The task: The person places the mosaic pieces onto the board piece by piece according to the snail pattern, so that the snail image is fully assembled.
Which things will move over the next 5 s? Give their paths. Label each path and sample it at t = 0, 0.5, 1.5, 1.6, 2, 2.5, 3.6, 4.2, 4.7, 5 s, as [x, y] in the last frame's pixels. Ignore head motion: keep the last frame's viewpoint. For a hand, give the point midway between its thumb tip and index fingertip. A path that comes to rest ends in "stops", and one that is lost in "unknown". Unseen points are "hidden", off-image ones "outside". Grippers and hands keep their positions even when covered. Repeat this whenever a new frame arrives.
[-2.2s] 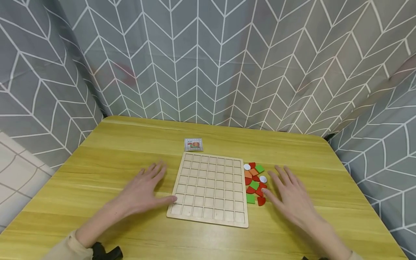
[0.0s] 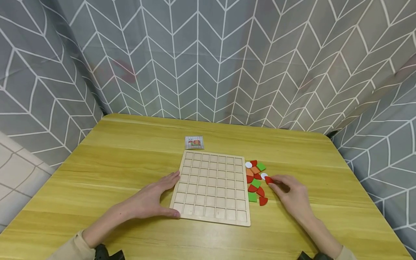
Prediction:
red quarter-circle tile: [268, 180] [268, 179] [252, 170] [248, 168] [238, 168] [230, 170] stops
right hand: [271, 184] [269, 183] [252, 175] [248, 174] [238, 172] [230, 174] [229, 176] [229, 176] [254, 172] [256, 173]

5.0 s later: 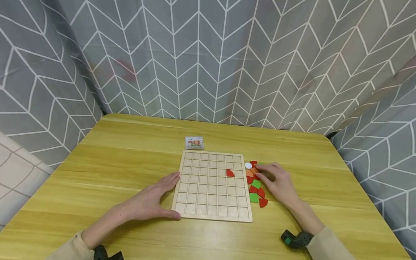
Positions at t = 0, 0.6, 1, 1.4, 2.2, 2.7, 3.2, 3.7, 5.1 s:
orange square tile: [254, 170] [258, 170] [258, 169] [258, 169] [258, 169] [257, 167] [246, 166] [232, 168] [222, 172]
right hand: [256, 174] [258, 173] [259, 171] [260, 171] [259, 172] [259, 169] [246, 168] [232, 169] [222, 173]

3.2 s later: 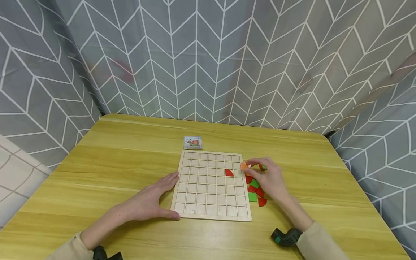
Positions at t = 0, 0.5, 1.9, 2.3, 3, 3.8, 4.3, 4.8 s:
orange square tile: [244, 166] [230, 167] [220, 172] stops
right hand: [245, 168] [231, 168] [221, 173] [241, 168] [264, 169] [263, 168] [261, 169] [259, 171]

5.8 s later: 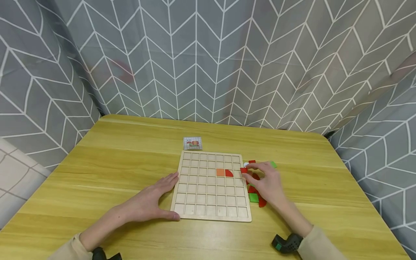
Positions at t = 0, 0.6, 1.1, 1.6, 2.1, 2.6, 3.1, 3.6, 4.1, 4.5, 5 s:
red quarter-circle tile: [244, 170] [229, 179] stops
orange square tile: [249, 172] [249, 172] [249, 172] [249, 172] [249, 172] [249, 172] [249, 172] [253, 168] [253, 167] [253, 168] [240, 168]
right hand: [244, 172] [230, 182] [229, 184] [232, 181] [236, 178] [252, 175] [252, 174] [257, 171] [256, 171] [256, 171] [242, 172]

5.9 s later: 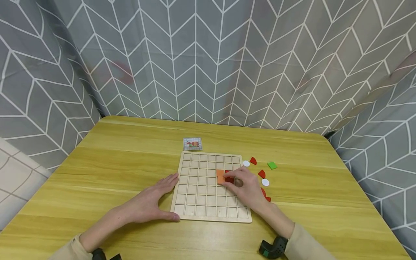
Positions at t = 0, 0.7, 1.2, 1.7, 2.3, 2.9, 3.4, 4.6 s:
right hand: [222, 183] [221, 183] [239, 170] [259, 171] [257, 166] [252, 161] [253, 162] [250, 159]

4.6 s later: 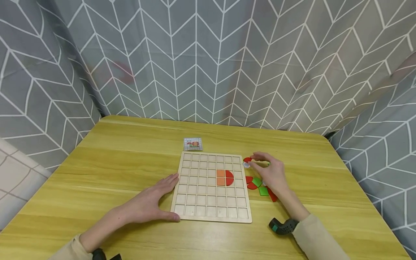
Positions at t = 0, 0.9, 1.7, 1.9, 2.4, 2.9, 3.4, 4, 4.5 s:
red quarter-circle tile: [248, 160] [218, 167] [212, 172] stops
right hand: [250, 159] [220, 167] [212, 172] [212, 172] [212, 173] [211, 174] [231, 169] [250, 181] [254, 177]

